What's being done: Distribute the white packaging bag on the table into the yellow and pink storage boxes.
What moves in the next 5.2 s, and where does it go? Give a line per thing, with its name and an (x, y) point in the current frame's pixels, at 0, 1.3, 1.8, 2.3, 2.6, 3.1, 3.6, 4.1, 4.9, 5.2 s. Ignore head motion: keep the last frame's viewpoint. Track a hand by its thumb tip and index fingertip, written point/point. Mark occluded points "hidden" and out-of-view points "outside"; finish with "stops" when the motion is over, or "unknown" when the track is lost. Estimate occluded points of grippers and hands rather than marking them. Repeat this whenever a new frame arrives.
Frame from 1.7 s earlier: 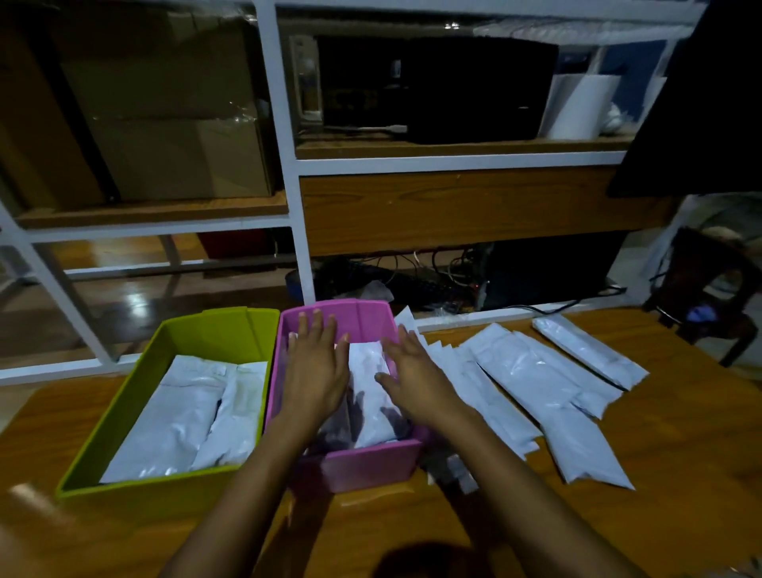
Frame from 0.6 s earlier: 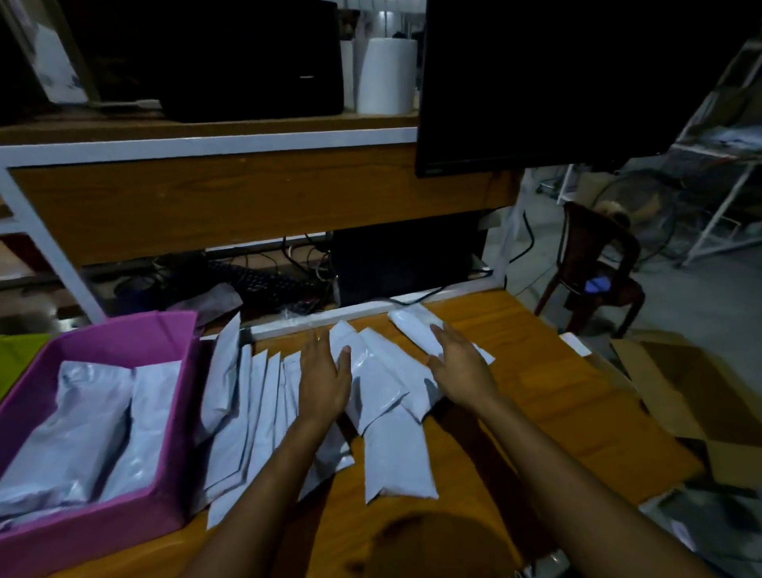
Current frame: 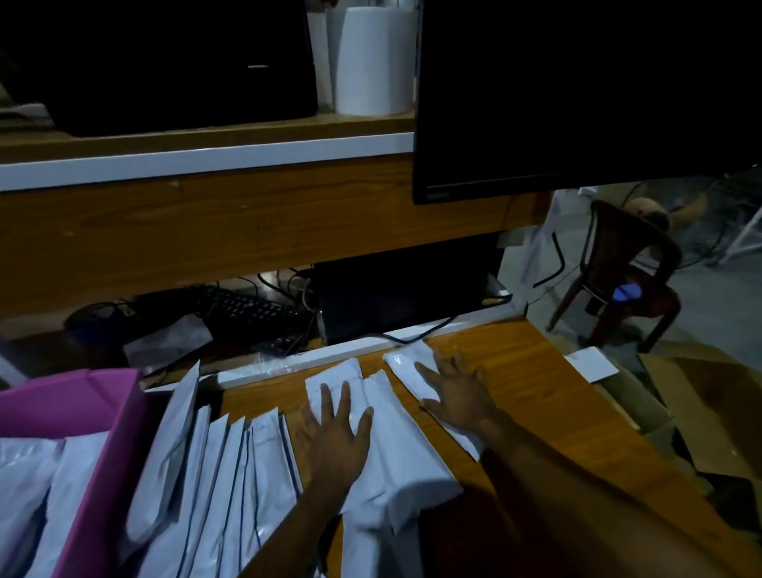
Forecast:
white packaging bag: (436, 396) outside outside outside outside outside outside stops
white packaging bag: (346, 429) outside outside outside outside outside outside stops
white packaging bag: (408, 450) (408, 450) (408, 450) (408, 450) (408, 450) (408, 450) (408, 450) (408, 450) (399, 430) (415, 420)
left hand: (367, 409)/(344, 381) outside outside outside outside outside outside outside (252, 492)/(249, 456) (296, 458)/(288, 424)
right hand: (419, 402)/(419, 363) outside outside outside outside outside outside outside (367, 479)/(380, 431) (393, 460)/(404, 416)

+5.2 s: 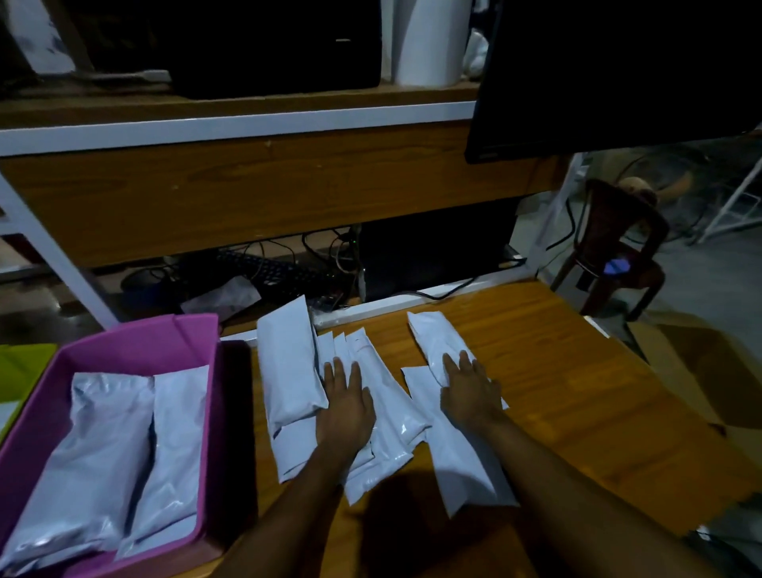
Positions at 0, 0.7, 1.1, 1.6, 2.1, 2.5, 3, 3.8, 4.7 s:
white packaging bag: (452, 360) (450, 356) (450, 357) (438, 338) (347, 459) (158, 476) (180, 434) (184, 427) (184, 427)
white packaging bag: (289, 364) (301, 361) (293, 370) (298, 348) (150, 479) outside (115, 429) (89, 441) (91, 431)
left hand: (363, 385)/(351, 360) (321, 342)/(302, 327) (311, 363)/(310, 347) (311, 340)/(314, 311) (159, 520)/(157, 450) outside/(5, 431) (127, 422)/(109, 382) (95, 404)/(83, 374) (343, 472)/(326, 422)
right hand: (441, 387)/(447, 353) (439, 358)/(434, 326) (439, 361)/(431, 330) (431, 337)/(438, 302) (324, 496)/(343, 418) (113, 491)/(132, 411) (156, 436)/(165, 379) (129, 397)/(153, 356) (467, 462)/(478, 414)

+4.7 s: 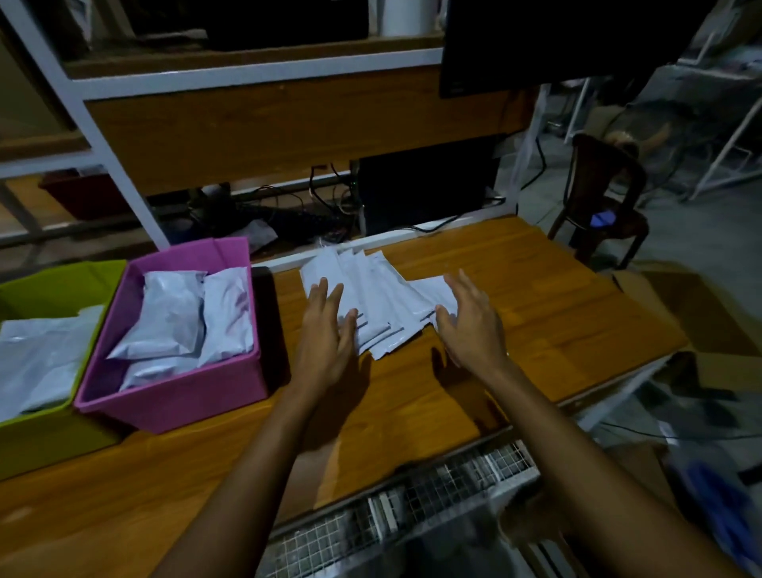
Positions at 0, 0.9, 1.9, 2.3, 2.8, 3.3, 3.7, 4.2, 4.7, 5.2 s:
white packaging bag: (443, 300) (457, 302) (304, 307) (67, 317) (53, 332) (99, 351) (78, 349) stops
white packaging bag: (327, 286) (329, 291) (192, 301) outside (31, 369) (60, 371) (45, 374) (20, 370) stops
left hand: (352, 309)/(339, 283) (340, 286)/(332, 276) (162, 332)/(157, 287) outside (16, 368)/(21, 352) (45, 353)/(42, 331) (19, 342)/(35, 354) (6, 322)/(11, 278) (229, 421)/(229, 374) (314, 297)/(309, 277)
right hand: (439, 302)/(448, 273) (432, 306)/(445, 281) (271, 312)/(299, 260) (19, 324)/(52, 264) outside/(36, 300) (61, 344)/(80, 317) (30, 329)/(64, 300) (56, 316)/(90, 257) (301, 402)/(338, 342) (370, 301)/(384, 274)

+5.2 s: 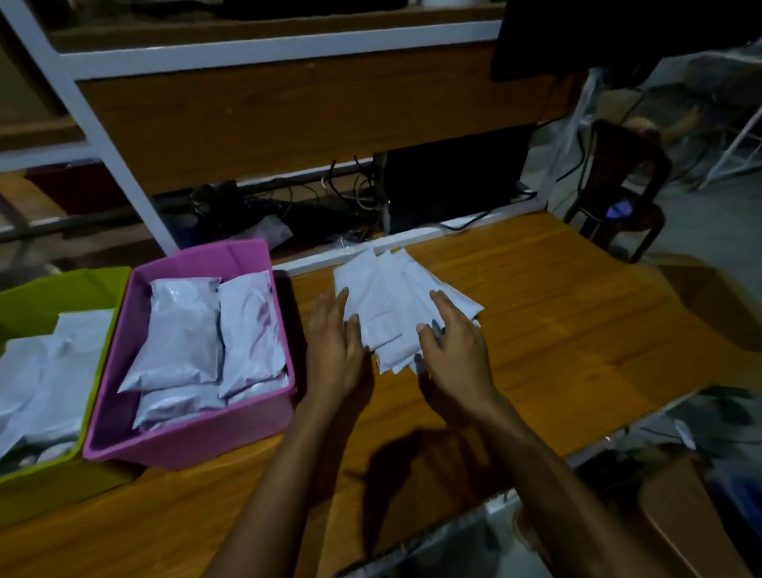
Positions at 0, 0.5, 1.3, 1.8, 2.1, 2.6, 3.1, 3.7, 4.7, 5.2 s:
white packaging bag: (366, 298) (352, 311) (351, 316) (362, 284) (332, 304) (139, 335) (183, 337) (189, 334) (164, 334) (164, 334)
white packaging bag: (395, 316) (395, 303) (410, 307) (426, 275) (430, 305) (260, 322) (230, 325) (237, 324) (245, 318) (245, 318)
left hand: (354, 316)/(345, 290) (358, 301)/(348, 284) (357, 301)/(347, 278) (362, 281)/(358, 244) (337, 306)/(327, 257) (132, 337)/(118, 290) (190, 312)/(170, 277) (202, 314)/(189, 294) (414, 359)/(385, 306) (422, 286)/(394, 273)
right hand: (420, 321)/(433, 289) (404, 299)/(403, 287) (410, 315)/(400, 289) (430, 271)/(421, 242) (423, 300)/(437, 255) (261, 317)/(269, 261) (228, 318)/(219, 278) (223, 328)/(230, 287) (470, 356)/(493, 292) (478, 289)/(480, 254)

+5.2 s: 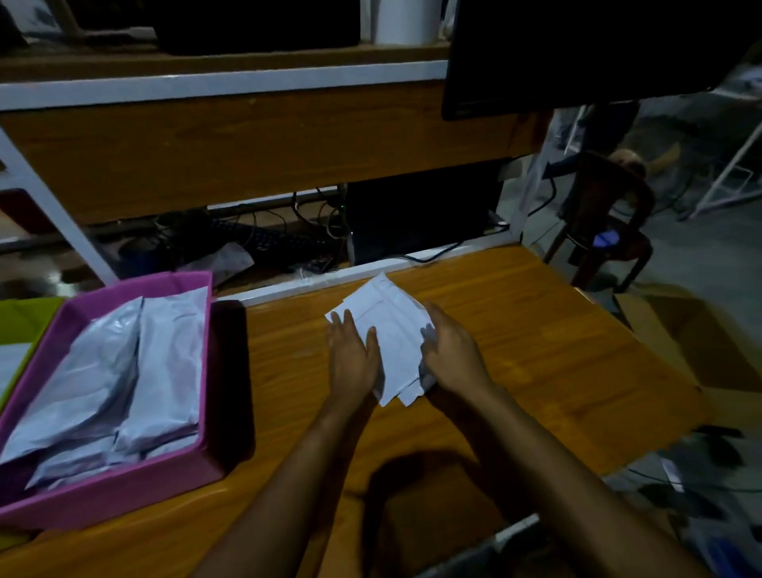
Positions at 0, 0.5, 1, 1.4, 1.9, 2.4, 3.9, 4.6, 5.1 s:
white packaging bag: (371, 346) (338, 356) (322, 359) (322, 348) (320, 395) (95, 502) outside outside hidden
white packaging bag: (407, 340) (392, 342) (390, 348) (393, 331) (423, 378) (271, 432) (17, 402) outside outside
left hand: (370, 328)/(344, 312) (355, 343)/(332, 322) (334, 339)/(319, 322) (323, 339)/(317, 314) (326, 385)/(318, 341) (100, 485)/(81, 424) outside outside (305, 401)/(294, 358)
right hand: (424, 335)/(428, 297) (391, 329)/(390, 316) (375, 351)/(376, 331) (392, 328)/(380, 305) (422, 377)/(421, 337) (246, 449)/(240, 394) outside (51, 516)/(100, 418) (382, 406)/(401, 362)

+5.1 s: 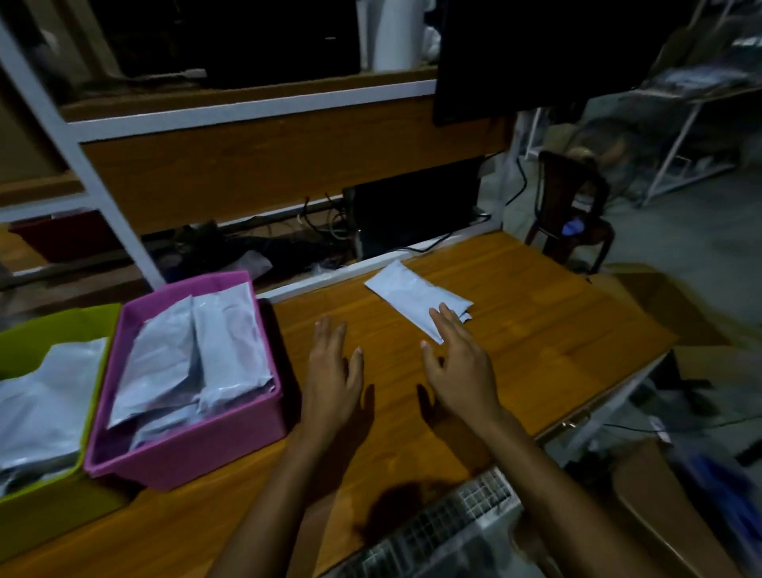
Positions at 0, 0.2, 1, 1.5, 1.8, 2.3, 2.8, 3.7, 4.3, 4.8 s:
white packaging bag: (417, 299) (417, 299) (408, 311) (370, 324) (368, 327) (363, 311) (327, 314) (160, 341) (173, 357) (130, 363)
white packaging bag: hidden hidden (437, 298) (422, 306) (420, 308) (418, 291) (413, 293) (213, 327) (228, 335) (208, 341)
left hand: (360, 348)/(344, 317) (378, 318)/(363, 297) (430, 283)/(402, 275) (386, 295)/(363, 285) (381, 304)/(365, 296) (358, 299)/(355, 278) (325, 306)/(312, 271) (153, 330)/(138, 303) (192, 336)/(163, 319) (67, 400)/(63, 438)
right hand: (422, 342)/(432, 309) (437, 312)/(442, 291) (452, 283)/(445, 268) (404, 305)/(399, 288) (407, 307)/(402, 299) (413, 286)/(408, 270) (407, 286)/(400, 259) (199, 317)/(194, 288) (204, 346)/(218, 312) (222, 339)/(237, 301)

